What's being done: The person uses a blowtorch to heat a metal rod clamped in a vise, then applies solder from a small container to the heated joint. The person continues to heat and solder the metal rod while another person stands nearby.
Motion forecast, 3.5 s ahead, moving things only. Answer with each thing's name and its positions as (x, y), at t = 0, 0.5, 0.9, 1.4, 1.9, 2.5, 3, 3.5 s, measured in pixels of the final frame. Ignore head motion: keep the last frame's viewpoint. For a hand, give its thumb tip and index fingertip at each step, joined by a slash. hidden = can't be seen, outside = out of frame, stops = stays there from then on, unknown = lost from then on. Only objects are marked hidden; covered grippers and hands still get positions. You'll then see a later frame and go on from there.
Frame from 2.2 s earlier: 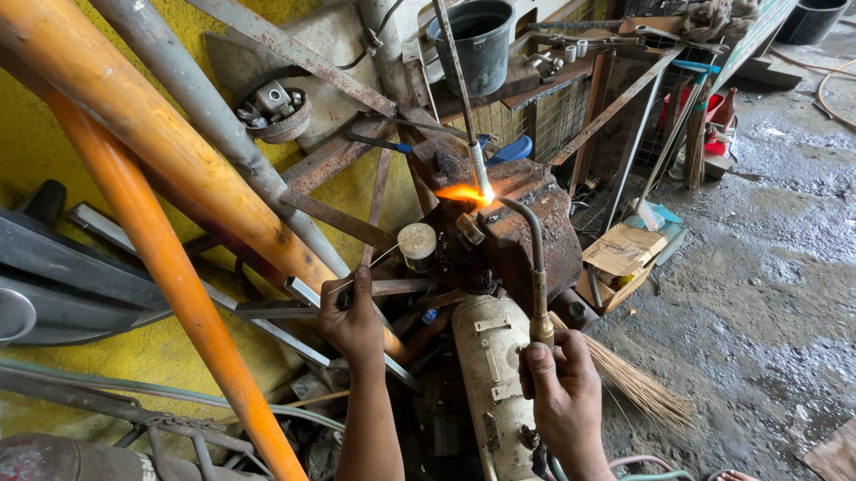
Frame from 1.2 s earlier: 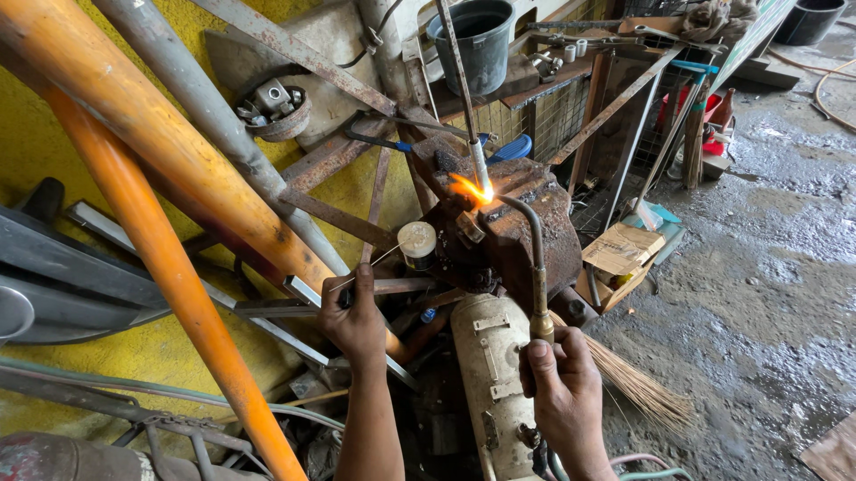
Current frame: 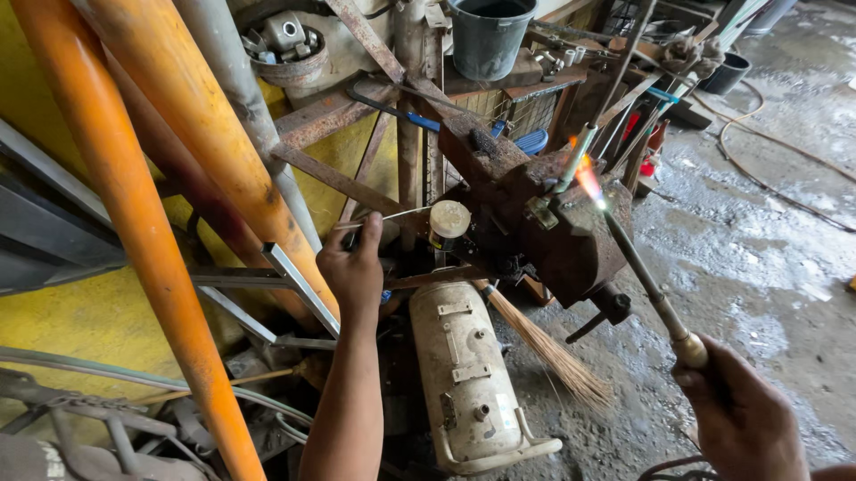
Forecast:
gas blowtorch with curved neck: (685, 342) (670, 353) (623, 364) (637, 385) (642, 395) (652, 401) outside (757, 476)
thin solder wire: (385, 218) (404, 204) (466, 165) (530, 177) (527, 176) (528, 180) hidden hidden
left hand: (374, 216)/(374, 219) (406, 196)/(402, 205) (451, 161)/(453, 166) (523, 175)/(524, 182) (509, 172)/(512, 183) (516, 180)/(517, 188) (607, 406)/(597, 403) (673, 442)/(666, 433)
right hand: (682, 384)/(692, 344) (662, 386)/(681, 345) (604, 382)/(633, 357) (616, 399)/(650, 376) (619, 404)/(655, 383) (630, 415)/(664, 398) (677, 470)/(692, 453) (701, 464)/(707, 444)

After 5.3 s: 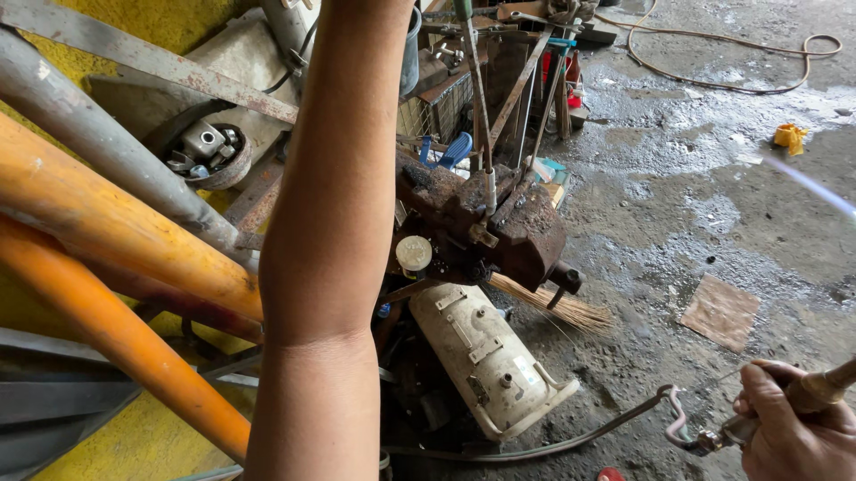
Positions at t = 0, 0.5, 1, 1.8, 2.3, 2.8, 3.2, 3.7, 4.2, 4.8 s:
gas blowtorch with curved neck: (816, 389) (813, 392) (790, 316) (616, 252) (564, 232) (499, 223) (480, 244) stops
thin solder wire: hidden hidden hidden hidden (448, 348) (489, 312) (477, 315) (476, 309) (476, 317) (480, 320)
right hand: (751, 378)/(751, 379) (750, 380)/(748, 381) (736, 318)/(736, 308) (596, 278)/(589, 267) (579, 231)/(572, 242) (512, 216)/(510, 229) (492, 235)/(497, 242) (500, 231)/(503, 241) (501, 234)/(503, 241) (496, 238)/(502, 245)

